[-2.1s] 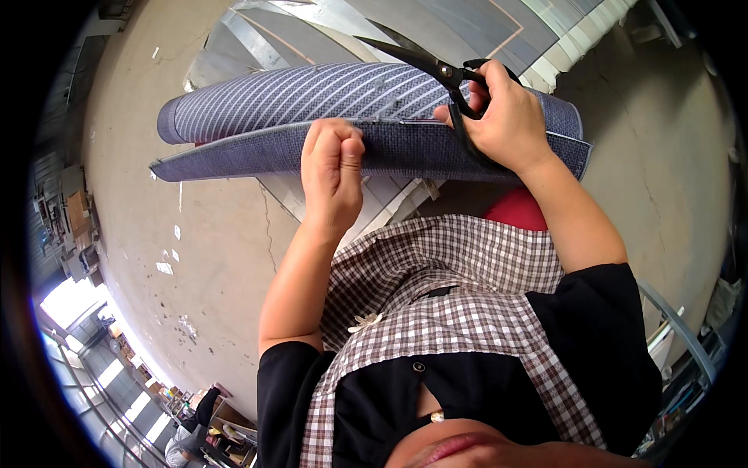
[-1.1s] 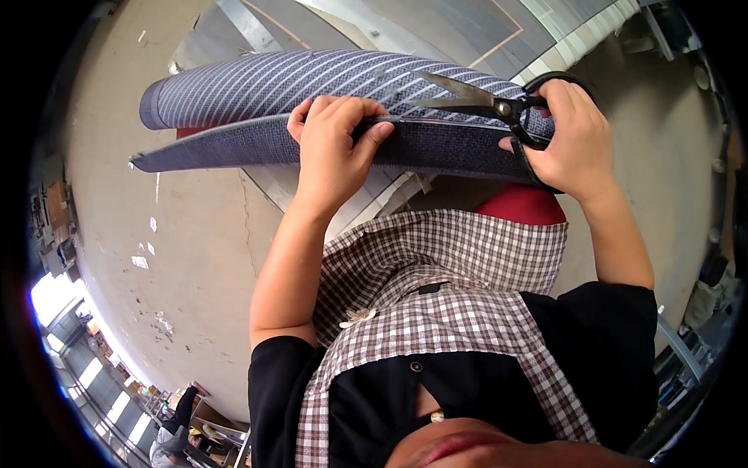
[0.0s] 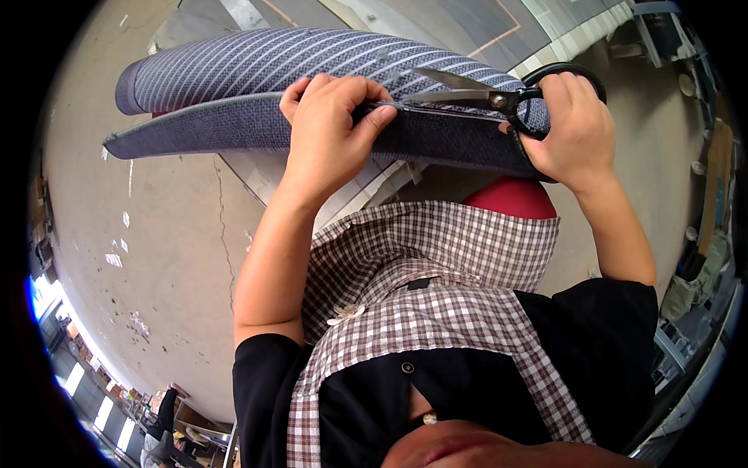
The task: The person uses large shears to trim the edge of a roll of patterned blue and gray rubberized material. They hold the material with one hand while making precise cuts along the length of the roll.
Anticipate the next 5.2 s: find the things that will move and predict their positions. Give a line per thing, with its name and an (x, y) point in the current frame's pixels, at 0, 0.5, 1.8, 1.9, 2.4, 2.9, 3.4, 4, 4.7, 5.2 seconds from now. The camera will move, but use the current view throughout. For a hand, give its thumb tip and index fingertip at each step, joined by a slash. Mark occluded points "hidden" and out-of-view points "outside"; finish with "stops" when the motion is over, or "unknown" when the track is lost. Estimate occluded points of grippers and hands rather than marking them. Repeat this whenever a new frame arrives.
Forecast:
large black shears: (500, 101) (501, 108) (500, 88) (489, 82) (450, 67) (434, 72) (473, 73) (508, 79) (486, 113) (488, 112)
rolled blue-gray striped mat: (345, 74) (346, 72) (333, 66) (343, 69) (344, 90) (306, 76) (305, 83) (307, 69) (328, 86) (326, 86)
left hand: (387, 111)/(379, 102) (388, 108)/(380, 99) (390, 114)/(381, 92) (393, 112)/(390, 95) (324, 125)/(313, 132) (377, 108)/(383, 99) (397, 118)/(392, 104) (398, 115)/(376, 104) (351, 114)/(347, 106) (351, 113)/(346, 107)
right hand: (514, 119)/(545, 93) (520, 126)/(546, 99) (481, 127)/(519, 96) (468, 128)/(503, 92) (440, 115)/(461, 80) (429, 115)/(456, 80) (466, 102)/(477, 84) (492, 100)/(501, 76) (509, 131)/(524, 103) (509, 128)/(527, 103)

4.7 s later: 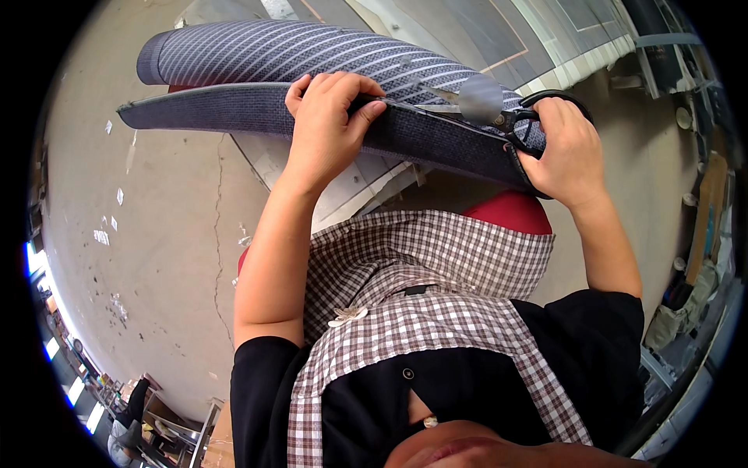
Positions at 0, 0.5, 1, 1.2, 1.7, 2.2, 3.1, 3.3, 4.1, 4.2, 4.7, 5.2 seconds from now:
large black shears: (503, 119) (505, 118) (497, 115) (495, 112) (488, 108) (490, 114) (559, 156) (508, 177) (480, 159) (484, 146) (497, 168) (498, 168)
left hand: (376, 104)/(374, 95) (377, 103)/(374, 96) (376, 103)/(371, 98) (375, 103)/(371, 99) (373, 100)/(368, 96) (373, 102)/(368, 97) (377, 111)/(370, 104) (382, 118)/(371, 113) (386, 128)/(375, 121) stops
right hand: (522, 139)/(538, 113) (523, 134)/(542, 112) (498, 137)/(523, 104) (494, 135)/(520, 100) (488, 129)/(516, 104) (492, 136)/(519, 113) (550, 178)/(544, 164) (520, 197)/(527, 212) (492, 181)/(502, 190) (493, 174)/(500, 187) (512, 189)/(514, 203) (514, 183)/(515, 204)

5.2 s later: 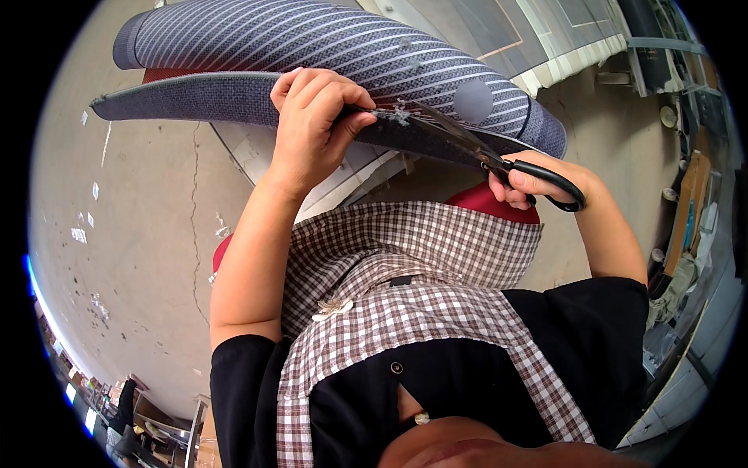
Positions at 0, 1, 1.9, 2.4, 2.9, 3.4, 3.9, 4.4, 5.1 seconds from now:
large black shears: (490, 159) (480, 153) (575, 170) (474, 84) (456, 84) (442, 79) (437, 75) (436, 72) (435, 69)
rolled blue-gray striped mat: (353, 68) (349, 65) (353, 48) (370, 68) (363, 78) (362, 78) (372, 69) stops
left hand: (374, 115)/(362, 106) (377, 117)/(368, 106) (372, 72)/(373, 71) (349, 61)/(359, 69) (408, 160)/(401, 160) (351, 121)/(340, 119) (381, 96)/(383, 91) (378, 95)/(380, 83) (360, 74)/(358, 76)
right hand: (508, 176)/(505, 197) (500, 175)/(502, 189) (560, 196)/(569, 178) (458, 113)/(486, 97) (445, 115)/(471, 92) (439, 111)/(465, 94) (441, 109)/(458, 90) stops

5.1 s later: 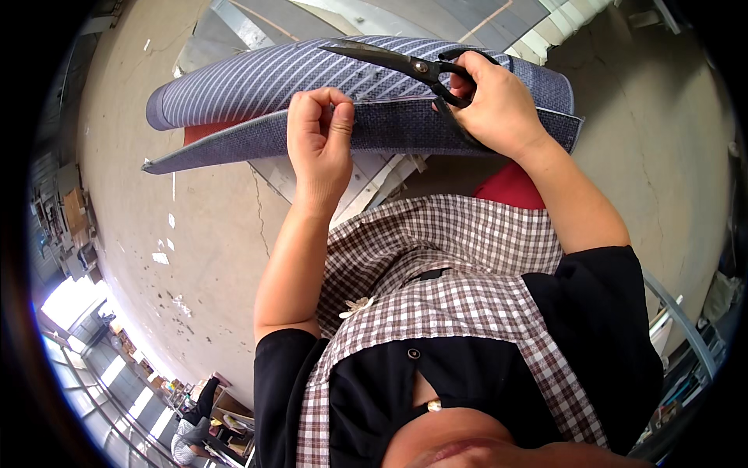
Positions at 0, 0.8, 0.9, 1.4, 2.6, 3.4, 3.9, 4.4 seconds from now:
large black shears: (422, 69) (427, 67) (428, 67) (424, 73) (422, 69) (429, 168) (436, 165) (380, 191)
rolled blue-gray striped mat: (365, 89) (360, 91) (361, 92) (357, 98) (361, 87) (356, 111) (360, 132) (357, 132)
left hand: (346, 101)/(346, 104) (347, 137)/(330, 125) (357, 131)/(335, 125) (356, 130)/(328, 165) (388, 113)/(376, 113) (354, 187)/(368, 188) (364, 219)/(365, 211) (382, 214)/(378, 206)
right hand: (438, 103)/(452, 78) (437, 103)/(459, 78) (437, 102)/(459, 77) (435, 106)/(455, 81) (439, 101)/(454, 77) (441, 208)/(455, 166) (424, 210)/(434, 192) (393, 219)/(400, 188)

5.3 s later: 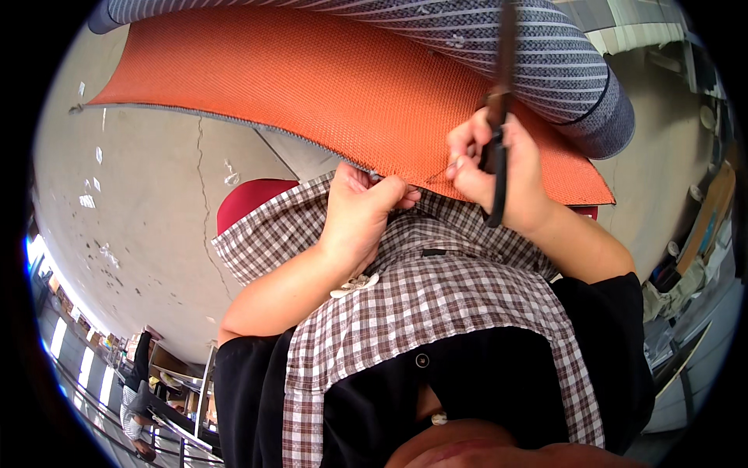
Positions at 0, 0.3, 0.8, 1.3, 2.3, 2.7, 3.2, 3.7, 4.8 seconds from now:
large black shears: (499, 111) (470, 121) (487, 105) (614, 123) outside (451, 39) (448, 44) (429, 71) (432, 83)
rolled blue-gray striped mat: (374, 58) (380, 58) (375, 54) (368, 44) outside (325, 6) (315, 13) (317, 23) (326, 36)
left hand: (398, 174)/(406, 173) (402, 173)/(392, 149) (399, 166)/(399, 146) (400, 171)/(405, 171) (384, 2)/outside (361, 17)/outside (350, 28)/outside (355, 46)/outside (361, 58)/outside
right hand: (447, 167)/(466, 135) (441, 179)/(453, 143) (448, 165)/(469, 137) (542, 245)/(551, 184) (516, 27)/(554, 23) (435, 63)/(432, 72) (495, 76)/(432, 124) (483, 79)/(440, 150) (505, 74)/(445, 169)

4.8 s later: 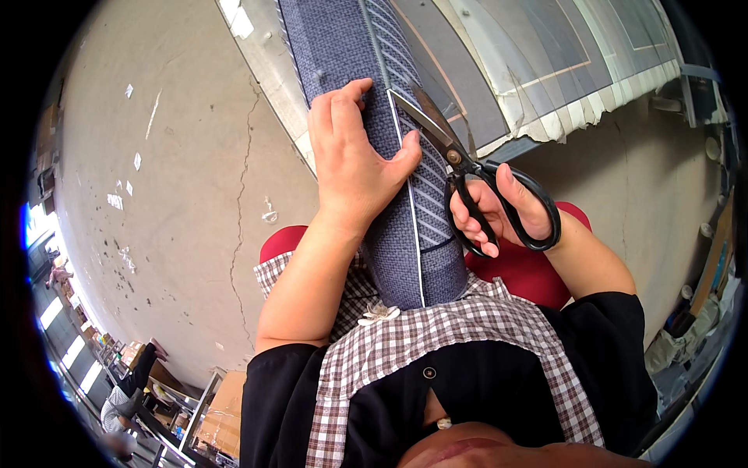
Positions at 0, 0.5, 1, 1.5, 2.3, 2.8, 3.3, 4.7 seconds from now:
large black shears: (455, 158) (437, 154) (430, 152) (435, 160) (436, 164) (474, 161) (462, 163) (471, 124)
rolled blue-gray striped mat: (380, 115) (370, 93) (370, 91) (369, 87) (371, 89) (378, 84) (382, 91) (379, 84)
left hand: (404, 134)/(367, 84) (403, 132)/(386, 121) (396, 123)/(388, 122) (400, 132)/(379, 130) (406, 127)/(389, 128) (407, 127)/(394, 130) (411, 131)/(400, 135) (381, 108)/(367, 116)
right hand: (506, 151)/(462, 223) (464, 163)/(445, 214) (442, 167)/(441, 212) (450, 191)/(447, 223) (448, 191)/(449, 228) (516, 176)/(471, 224) (503, 161)/(467, 225) (430, 184)/(475, 141)

